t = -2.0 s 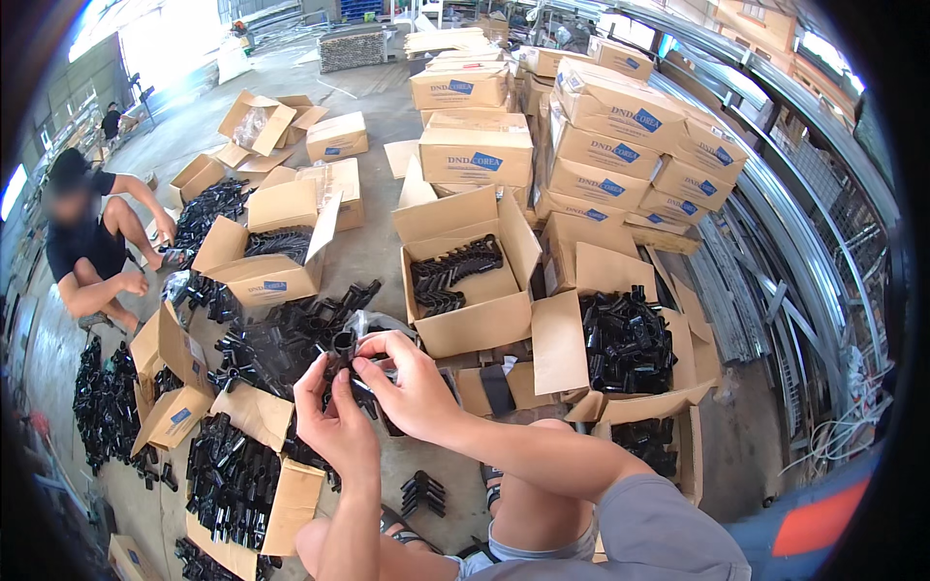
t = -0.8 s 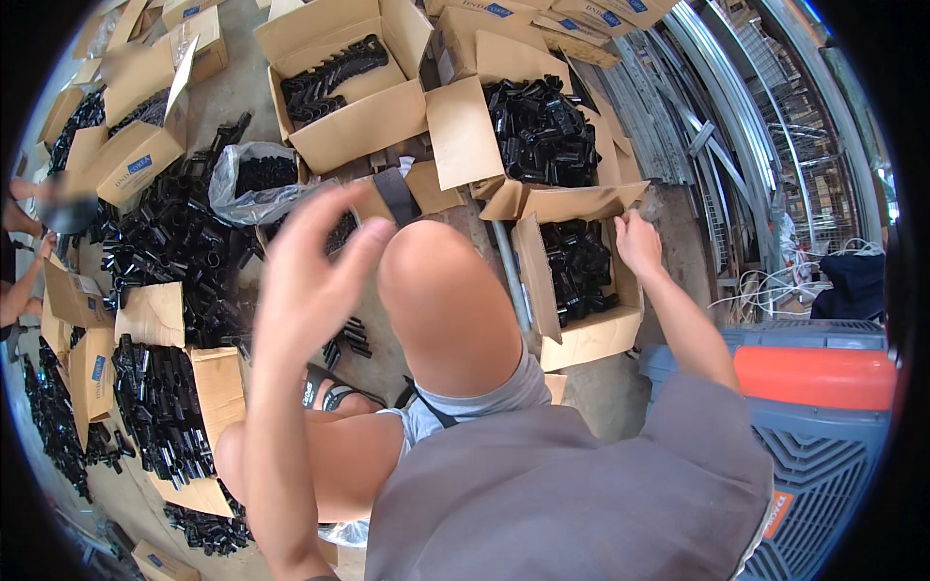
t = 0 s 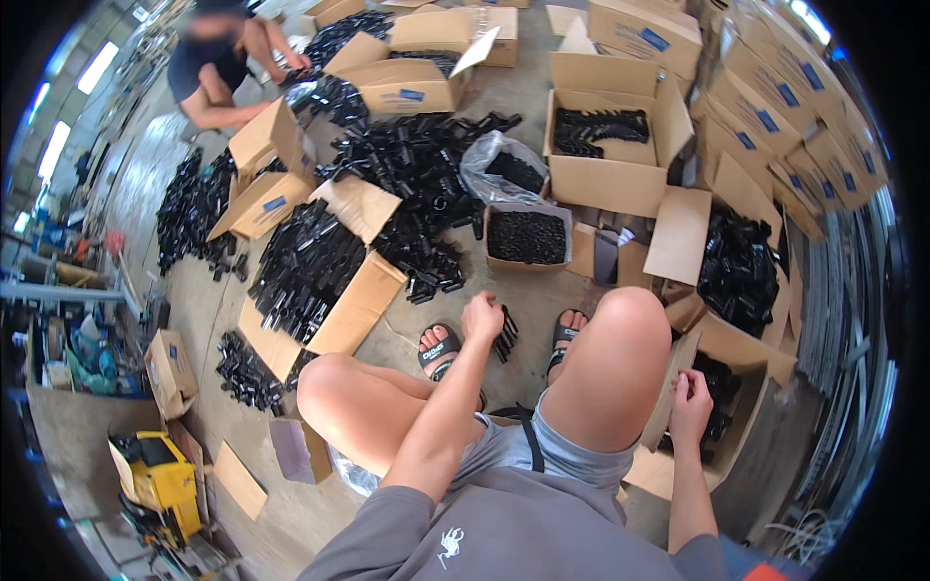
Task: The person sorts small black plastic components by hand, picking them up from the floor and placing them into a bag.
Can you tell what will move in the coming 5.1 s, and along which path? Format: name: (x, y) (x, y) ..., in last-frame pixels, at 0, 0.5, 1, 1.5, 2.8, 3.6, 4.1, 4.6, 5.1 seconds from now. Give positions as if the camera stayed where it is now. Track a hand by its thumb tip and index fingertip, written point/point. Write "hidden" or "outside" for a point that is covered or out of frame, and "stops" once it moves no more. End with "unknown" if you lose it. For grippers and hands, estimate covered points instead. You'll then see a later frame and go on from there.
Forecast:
black pipe joint connector: hidden hidden hidden hidden (481, 119) (496, 129) (494, 145) (497, 138) (483, 143)
left hand: (496, 306)/(491, 297) (506, 315)/(507, 310) (511, 316)/(510, 310) (497, 332)/(495, 327) (468, 162)/(451, 115) (499, 172)/(479, 130) (505, 181)/(505, 161) (507, 187)/(498, 158) (491, 181)/(482, 155)
right hand: (685, 375)/(683, 376) (644, 360)/(640, 359) (469, 294)/(468, 292) (463, 296)/(463, 293) (512, 117)/(502, 105) (514, 118)/(511, 110) (512, 134)/(510, 118) (512, 130)/(515, 106) (504, 136)/(513, 102)

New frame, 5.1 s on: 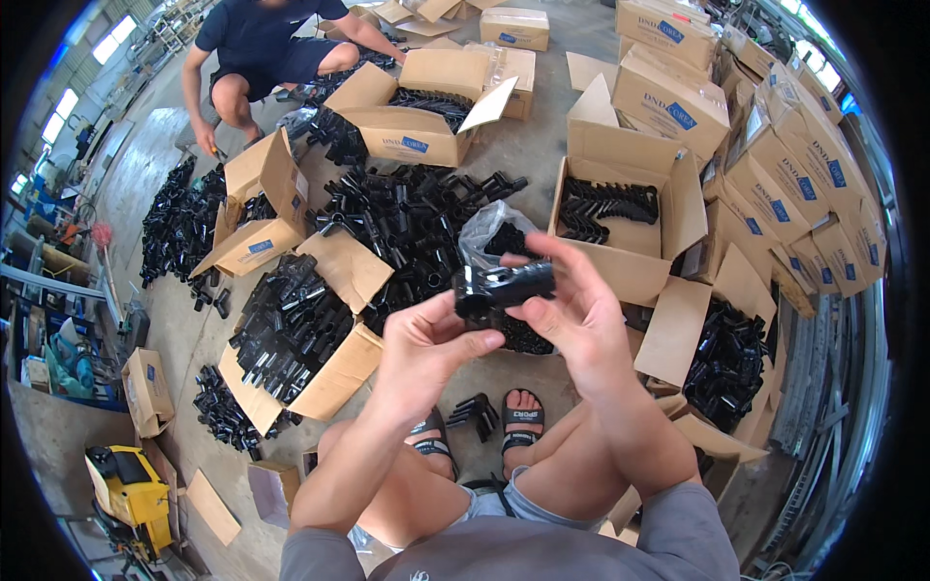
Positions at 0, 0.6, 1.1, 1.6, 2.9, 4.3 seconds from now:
black pipe joint connector: (500, 289) (386, 267) (400, 264) (393, 260) (427, 293) (409, 290)
left hand: (502, 333)/(496, 297) (395, 307)/(384, 277) (402, 297)/(393, 262) (392, 298)/(381, 262) (440, 327)/(412, 257) (385, 290)/(395, 261)
right hand: (528, 299)/(541, 235) (512, 247)/(513, 242) (493, 250)/(496, 241) (518, 223)/(518, 219) (467, 309)/(449, 268) (529, 328)/(529, 328)

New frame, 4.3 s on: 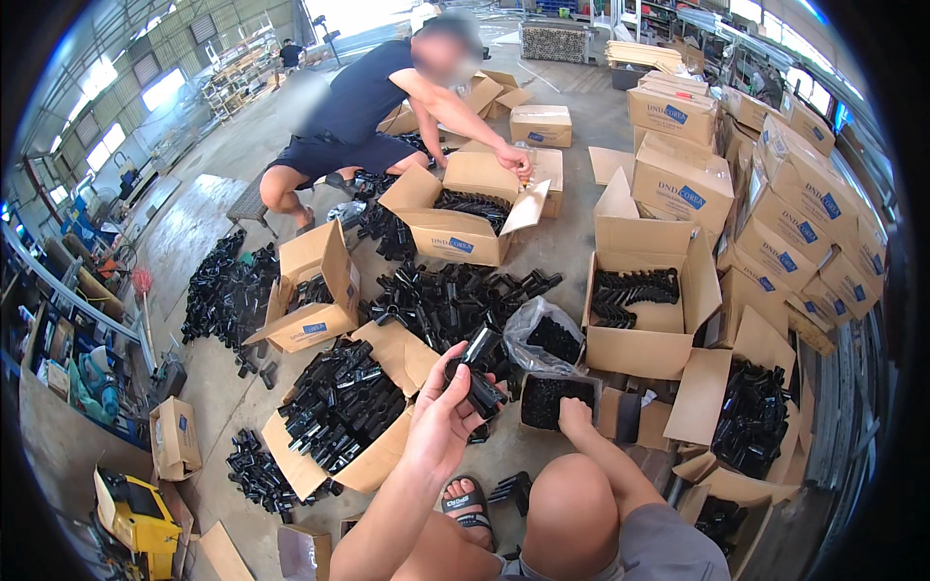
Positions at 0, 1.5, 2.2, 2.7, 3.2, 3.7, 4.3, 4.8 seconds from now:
black pipe joint connector: (477, 369) (483, 349) (490, 351) (489, 349) (494, 351) (500, 349) (488, 349) (486, 354)
left hand: (460, 368)/(464, 347) (483, 374)/(459, 334) (491, 376)/(463, 337) stops
right hand: (565, 411)/(565, 412) (501, 363)/(502, 348) (506, 370)/(512, 355) (505, 368)/(509, 353) (514, 360)/(513, 355) (513, 364)/(521, 353) (509, 364)/(521, 349) (510, 366)/(513, 359)

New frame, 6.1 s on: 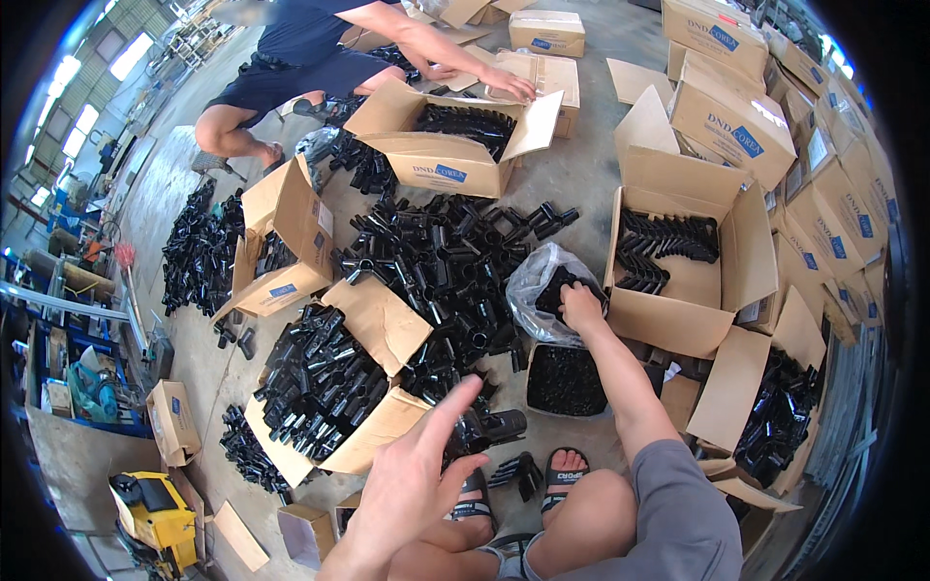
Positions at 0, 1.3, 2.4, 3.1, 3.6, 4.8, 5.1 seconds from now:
black pipe joint connector: (482, 431) (484, 494) (528, 475) (508, 457) (511, 461) (450, 385) (456, 384)
left hand: (478, 461)/(470, 382) (488, 510)/(455, 442) (494, 499)/(494, 462) (481, 466)/(494, 428) (485, 468)/(516, 447) (445, 437)/(466, 408) (453, 432)/(463, 400)
right hand: (565, 309)/(567, 297) (496, 497)/(502, 453) (552, 496)/(536, 439) (537, 497)/(541, 405) (548, 477)/(554, 469) (577, 370)/(582, 360) (575, 372)/(579, 367)

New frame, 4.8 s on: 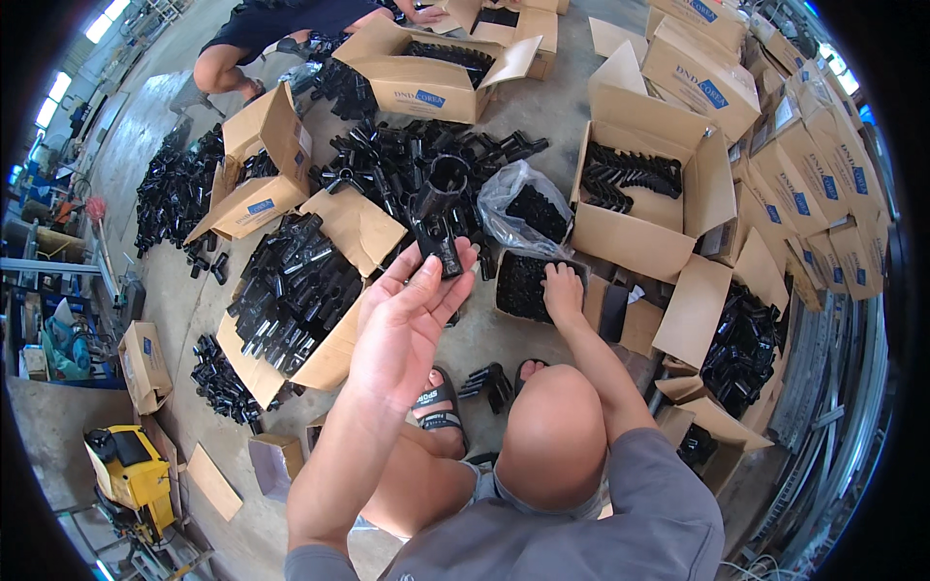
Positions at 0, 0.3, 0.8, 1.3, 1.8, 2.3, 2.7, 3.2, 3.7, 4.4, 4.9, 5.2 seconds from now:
black pipe joint connector: (439, 212) (443, 214) (437, 209) (449, 205) (472, 200) (478, 206) (476, 203) (481, 203) (470, 200) (470, 196) (490, 183) (483, 187)
left hand: (433, 259)/(450, 241) (439, 257)/(448, 237) (439, 257)/(433, 229) (452, 267)/(423, 220) (473, 267)/(438, 214) (466, 261)/(437, 211) (468, 256)/(429, 205) (465, 257)/(424, 204) (458, 255)/(420, 207) (457, 249)/(423, 204) (480, 240)/(448, 191) (465, 241)/(450, 200)
right hand: (545, 283)/(550, 273) (543, 282)/(547, 278) (514, 210)/(511, 206) (460, 249)/(462, 227) (468, 236)/(474, 210) (489, 230)/(487, 212) (483, 230)/(485, 206) (479, 230)/(483, 195) (478, 224)/(477, 203) (478, 223)/(479, 211) (499, 207)/(496, 193) (494, 212)/(491, 200)

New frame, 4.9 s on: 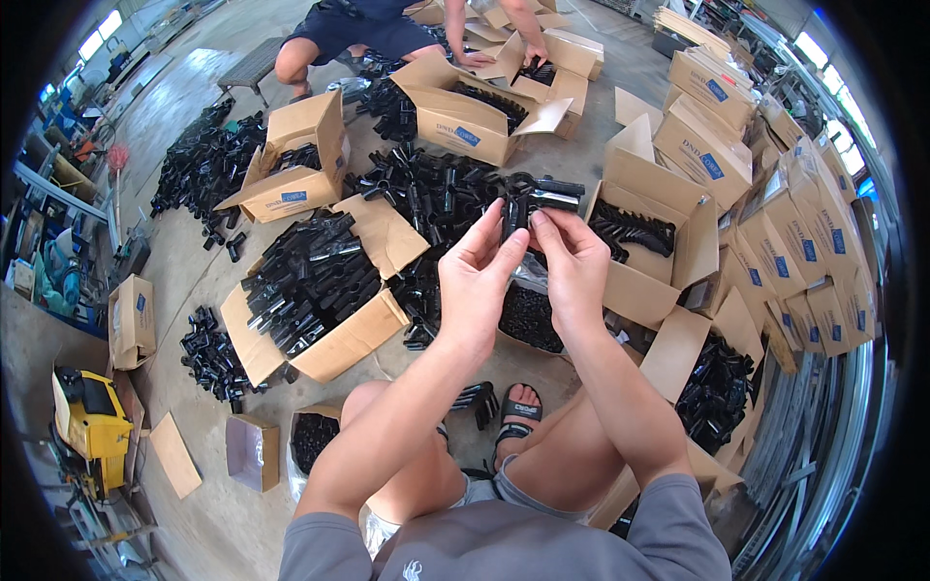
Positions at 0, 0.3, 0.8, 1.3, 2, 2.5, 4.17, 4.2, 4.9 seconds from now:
left hand: (523, 237)/(500, 201) (509, 239)/(497, 211) stops
right hand: (536, 220)/(534, 210) (530, 224)/(528, 216) (528, 228)/(523, 219) (531, 226)/(527, 217) (527, 227)/(524, 218) (530, 226)/(526, 219) (528, 220)/(513, 226) (527, 220)/(513, 226) (531, 227)/(524, 218)

